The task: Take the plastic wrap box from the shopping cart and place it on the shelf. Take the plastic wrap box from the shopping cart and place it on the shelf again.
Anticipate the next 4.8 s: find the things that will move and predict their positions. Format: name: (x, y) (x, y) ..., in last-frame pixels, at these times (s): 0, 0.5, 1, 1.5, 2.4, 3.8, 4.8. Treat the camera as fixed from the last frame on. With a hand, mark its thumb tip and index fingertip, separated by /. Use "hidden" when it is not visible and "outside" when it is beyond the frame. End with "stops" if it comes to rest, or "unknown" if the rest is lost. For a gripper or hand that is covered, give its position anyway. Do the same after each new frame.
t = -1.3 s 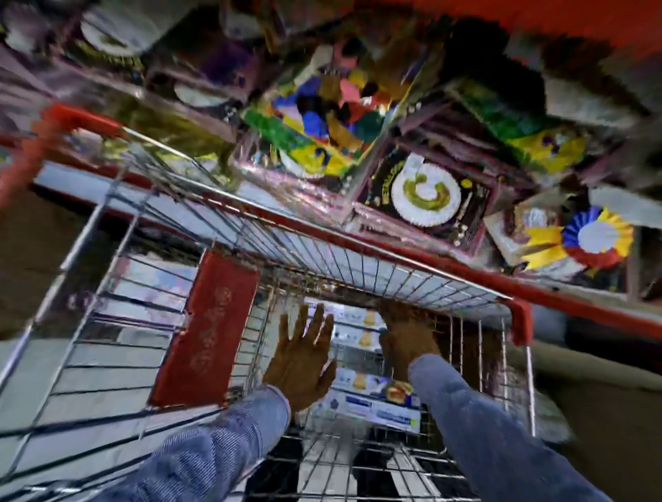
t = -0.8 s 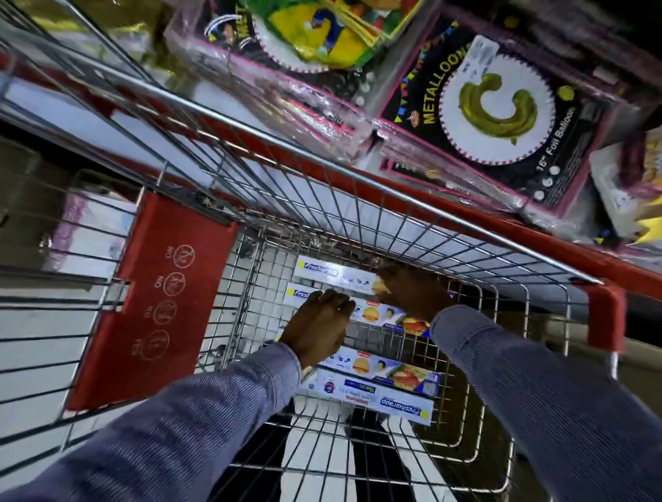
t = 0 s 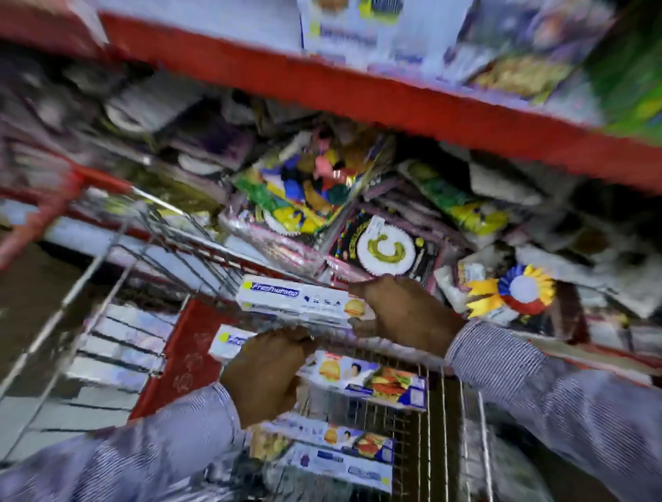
white Freshwrapp plastic wrap box: (331, 306) outside outside outside outside hidden hidden
white Freshwrapp plastic wrap box: (321, 367) (410, 38) outside outside outside hidden hidden
white Freshwrapp plastic wrap box: (324, 434) (324, 434) (324, 434) (324, 434) (324, 434) (324, 434) (327, 351)
white Freshwrapp plastic wrap box: (321, 461) (321, 461) (321, 461) (321, 461) (321, 461) (321, 461) (312, 423)
left hand: (285, 398)/(312, 353) (343, 49)/outside outside outside outside (283, 441)/(289, 403) (297, 439)/(309, 398)
right hand: (341, 324)/(345, 297) outside outside outside outside (328, 435)/(333, 403) (336, 366)/(336, 342)

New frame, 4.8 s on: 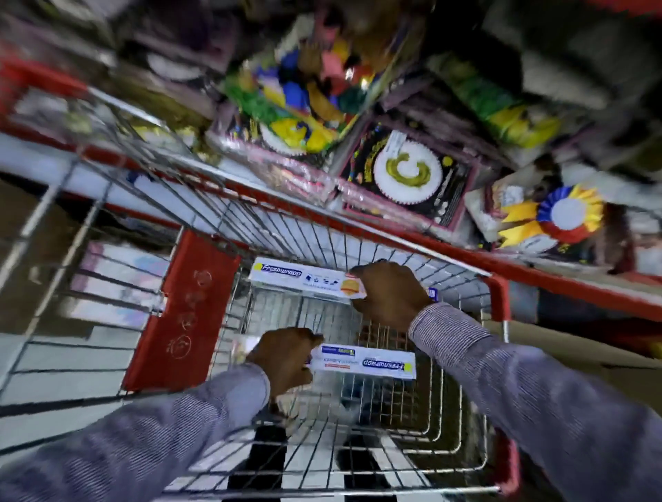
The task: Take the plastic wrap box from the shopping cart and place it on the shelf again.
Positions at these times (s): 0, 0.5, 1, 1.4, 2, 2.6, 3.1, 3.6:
white Freshwrapp plastic wrap box: (341, 287) outside hidden outside outside hidden hidden hidden
white Freshwrapp plastic wrap box: (326, 358) (475, 50) hidden hidden hidden hidden outside outside
left hand: (311, 373)/(321, 334) (339, 90)/outside unknown
right hand: (351, 302)/(350, 278) outside unknown

